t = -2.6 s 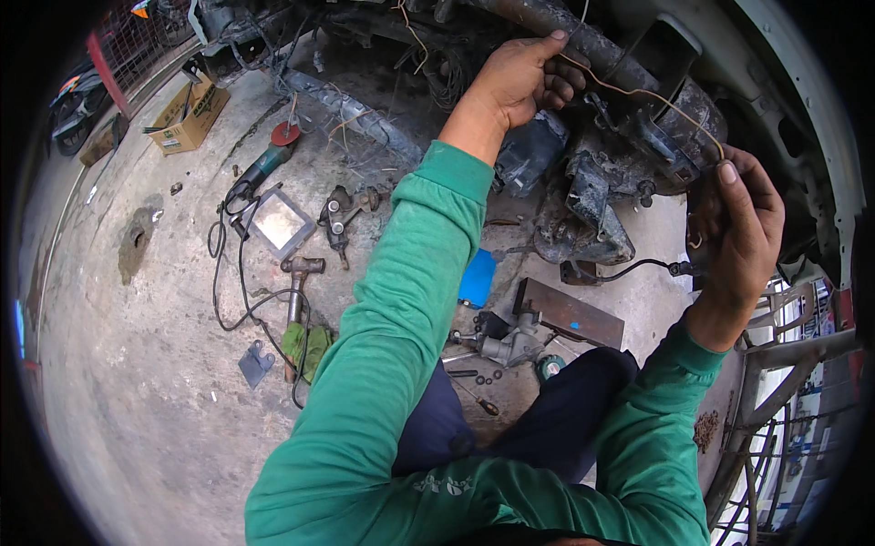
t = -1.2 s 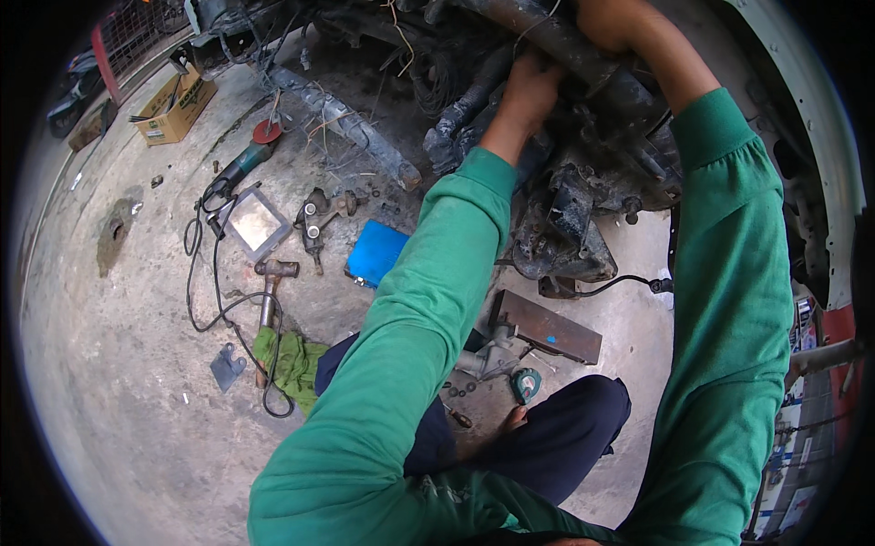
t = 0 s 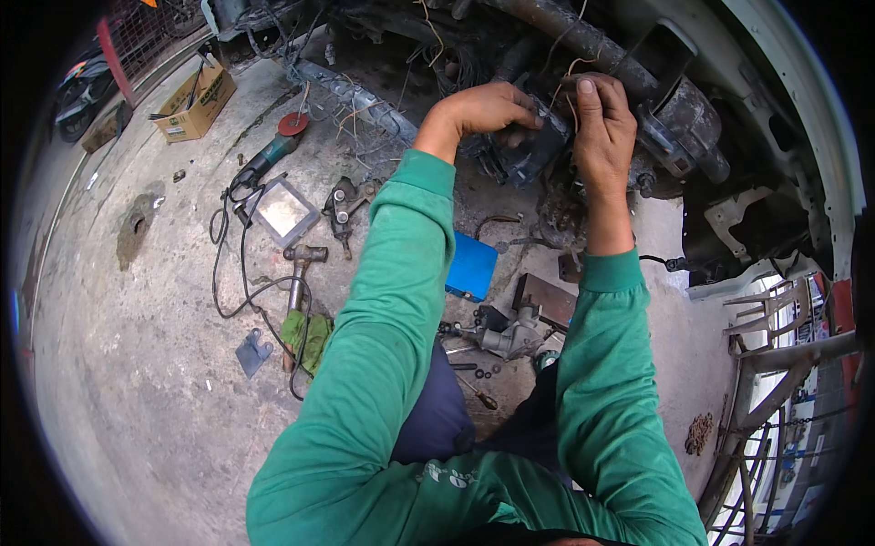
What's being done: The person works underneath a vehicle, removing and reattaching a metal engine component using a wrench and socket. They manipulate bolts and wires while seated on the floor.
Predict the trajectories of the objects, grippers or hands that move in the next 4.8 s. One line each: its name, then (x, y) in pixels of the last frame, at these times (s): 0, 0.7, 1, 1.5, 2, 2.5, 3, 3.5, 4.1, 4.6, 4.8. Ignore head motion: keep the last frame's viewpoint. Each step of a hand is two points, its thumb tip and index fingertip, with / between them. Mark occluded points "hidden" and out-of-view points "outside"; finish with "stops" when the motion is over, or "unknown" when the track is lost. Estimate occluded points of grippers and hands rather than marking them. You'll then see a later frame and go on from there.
thin orange wire: (577, 60) (569, 77) (565, 67) (582, 60) (572, 63) (589, 71) (576, 72) (572, 66) (579, 70) (571, 66) (569, 64)
black fuse box with wiring harness: (530, 145) (531, 152) (525, 148) (525, 109) (516, 112) (518, 121) (523, 89) (513, 87) (525, 89) stops
left hand: (542, 125)/(531, 136) (532, 134)/(520, 145) (499, 134)/(489, 160) (513, 133)/(522, 131) (500, 135)/(518, 135) (490, 148)/(496, 137) (531, 107)/(504, 96) (537, 118)/(514, 91) (535, 131)/(507, 122) (527, 136)/(527, 131) (534, 135)/(532, 126)
right hand: (579, 79)/(572, 77) (552, 118)/(548, 123) (542, 102)/(535, 103) (559, 92)/(553, 90) (546, 104)/(546, 102) (567, 112)/(568, 110) (555, 107)/(558, 105) (555, 109)/(554, 108) (560, 102)/(561, 97) (546, 107)/(549, 99) (549, 107)/(552, 97)

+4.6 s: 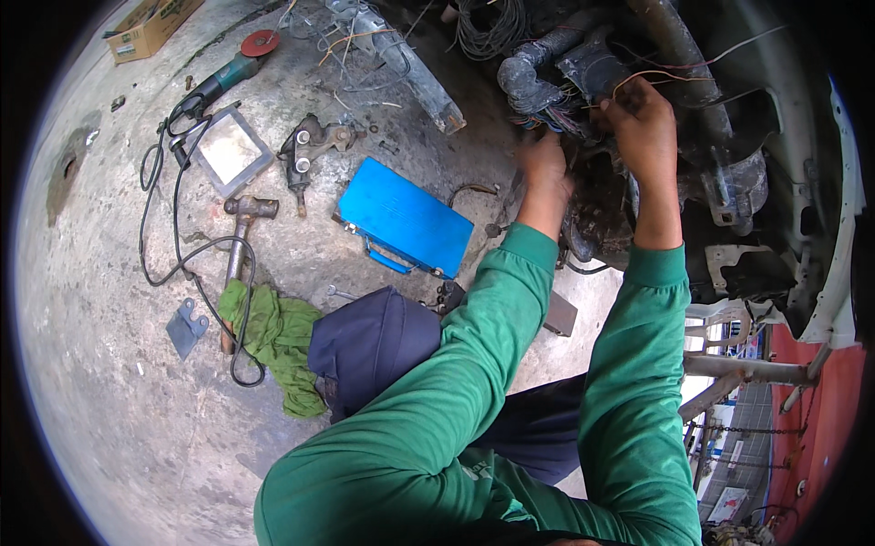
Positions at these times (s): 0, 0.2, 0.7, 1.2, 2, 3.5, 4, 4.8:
thin orange wire: (649, 72) (646, 69) (656, 49) (640, 51) (645, 58) (644, 44) (640, 53) (638, 57)
left hand: (553, 117)/(551, 111) (564, 120)/(561, 109) (594, 113)/(597, 97) (587, 117)/(586, 98) (596, 116)/(599, 101) (603, 122)/(606, 102) (603, 114)/(602, 94) (598, 115)/(593, 101)
right hand: (604, 101)/(609, 94) (606, 101)/(611, 92) (611, 80)/(619, 78) (602, 88)/(608, 75) (616, 94)/(618, 87) (621, 84)/(629, 84) (620, 90)/(622, 81) (615, 91)/(614, 86)

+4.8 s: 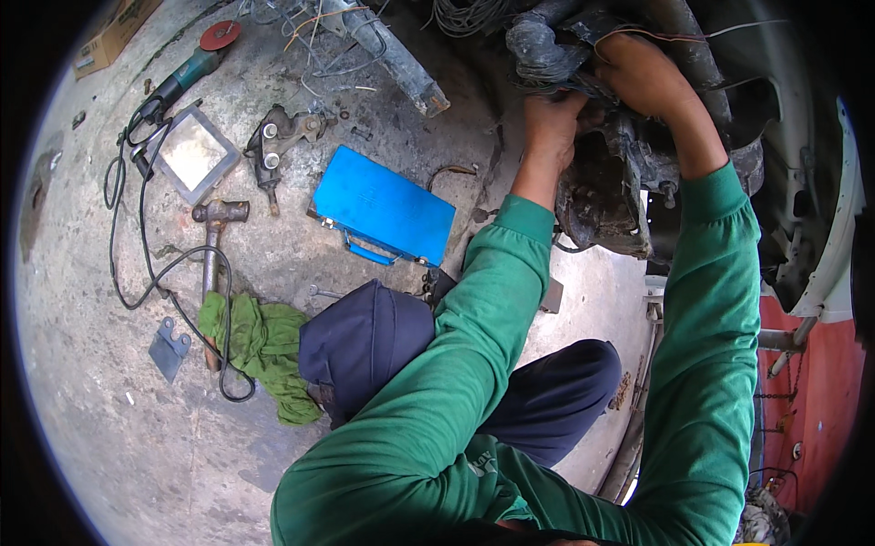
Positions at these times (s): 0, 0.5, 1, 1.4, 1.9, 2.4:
thin orange wire: (632, 31) (637, 39) (638, 54) (638, 57) (673, 59) (692, 102)
black fuse box with wiring harness: (588, 37) (588, 37) (602, 46) (602, 45) (602, 53) (633, 74)
left hand: (587, 90)/(582, 76) (579, 85)/(576, 72) (577, 87)/(577, 76) (567, 84)/(574, 76) (560, 90)/(560, 92) (582, 71)/(573, 68)
right hand: (606, 66)/(605, 60) (599, 75)/(604, 75) (603, 96)/(605, 86) (596, 95)/(600, 88) (628, 88)/(621, 109) (683, 119)/(655, 116)

